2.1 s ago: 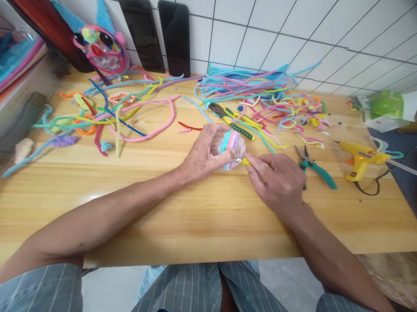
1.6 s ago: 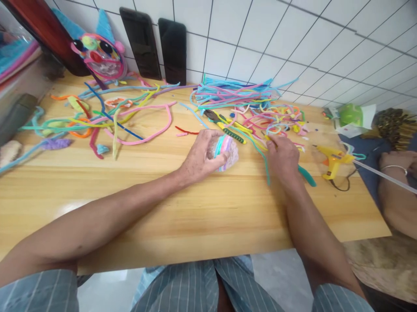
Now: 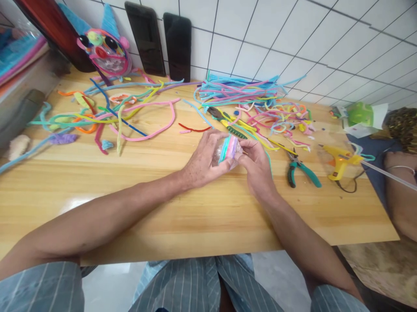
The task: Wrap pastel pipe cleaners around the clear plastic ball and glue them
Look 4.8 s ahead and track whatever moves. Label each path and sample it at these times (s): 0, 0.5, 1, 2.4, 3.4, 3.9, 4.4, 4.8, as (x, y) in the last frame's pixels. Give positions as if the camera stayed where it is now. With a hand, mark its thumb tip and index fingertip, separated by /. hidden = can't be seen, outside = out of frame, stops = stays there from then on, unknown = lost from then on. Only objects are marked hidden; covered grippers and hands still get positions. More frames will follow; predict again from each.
right hand: (234, 155)/(240, 146) (233, 153)/(239, 145) (232, 154)/(238, 145) (230, 158)/(238, 149) (239, 159)/(239, 158) (240, 161)/(239, 164) (241, 160)/(237, 164) (237, 162)/(239, 164)

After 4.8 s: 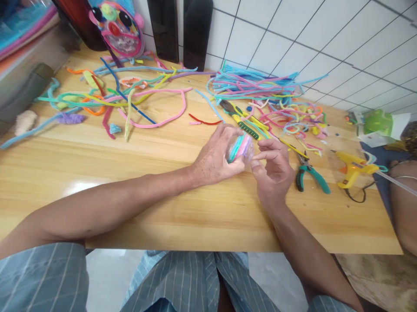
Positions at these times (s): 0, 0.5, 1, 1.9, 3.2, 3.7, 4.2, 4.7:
right hand: (250, 160)/(251, 161) (259, 157)/(257, 162) (252, 159)/(252, 157) (250, 161)/(236, 155) (305, 150)/(297, 157) (319, 160)/(312, 154) (305, 144)/(298, 141) (293, 143)/(287, 140)

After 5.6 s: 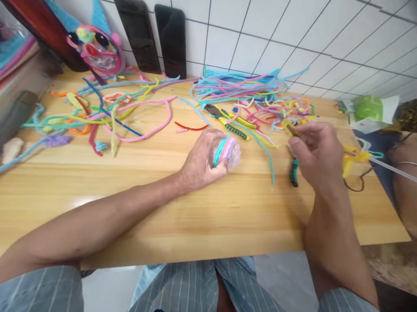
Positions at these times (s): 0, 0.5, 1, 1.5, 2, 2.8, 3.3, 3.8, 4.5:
slim yellow utility knife: (295, 132) (260, 161) (259, 161) (259, 161) (264, 161) (262, 159) (256, 160) stops
right hand: (289, 139)/(293, 130) (260, 164)/(247, 160) (259, 163)/(250, 161) (258, 163)/(247, 160) (263, 164)/(254, 161) (261, 161)/(254, 161) (257, 162)/(248, 160) stops

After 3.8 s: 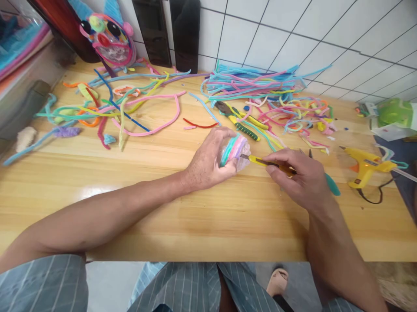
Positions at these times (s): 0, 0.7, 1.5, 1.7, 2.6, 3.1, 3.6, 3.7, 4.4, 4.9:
slim yellow utility knife: (270, 165) (270, 162) (271, 162) (273, 160) (298, 134) (287, 143) stops
left hand: (233, 160)/(238, 138) (233, 161)/(238, 137) (234, 160)/(238, 138) (235, 160)/(238, 138) (231, 159)/(236, 137) (231, 158)/(234, 137) (234, 158)/(233, 136) (234, 160)/(233, 137) (230, 160)/(230, 136) (234, 159)/(228, 135)
right hand: (267, 165)/(258, 162) (268, 164)/(260, 162) (268, 164)/(259, 161) (270, 162)/(263, 159) (298, 139)/(297, 133) (261, 144)/(264, 133) (232, 157)/(241, 139) (232, 158)/(241, 140) (230, 158)/(239, 141) (223, 167)/(239, 139)

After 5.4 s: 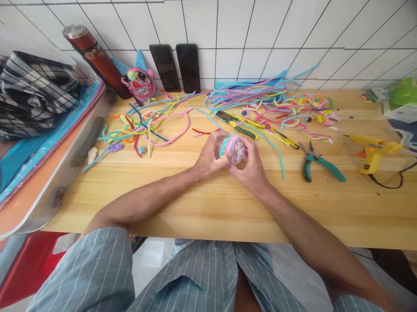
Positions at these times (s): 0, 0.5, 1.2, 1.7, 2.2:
left hand: (232, 154)/(227, 136) (236, 158)/(232, 135) (234, 149)/(229, 133) (231, 141)/(230, 133) (233, 138)/(231, 134)
right hand: (224, 163)/(236, 137) (228, 160)/(239, 136) (225, 163)/(240, 133) (235, 157)/(242, 132) (240, 151)/(240, 133)

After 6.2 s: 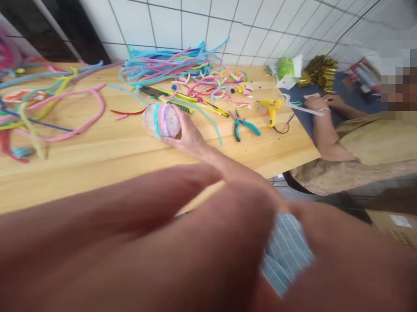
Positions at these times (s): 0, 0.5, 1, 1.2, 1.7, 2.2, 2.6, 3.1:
right hand: (153, 139)/(163, 107) (161, 139)/(160, 102) (160, 140)/(169, 103) (162, 142)/(170, 104) (165, 146)/(168, 107) stops

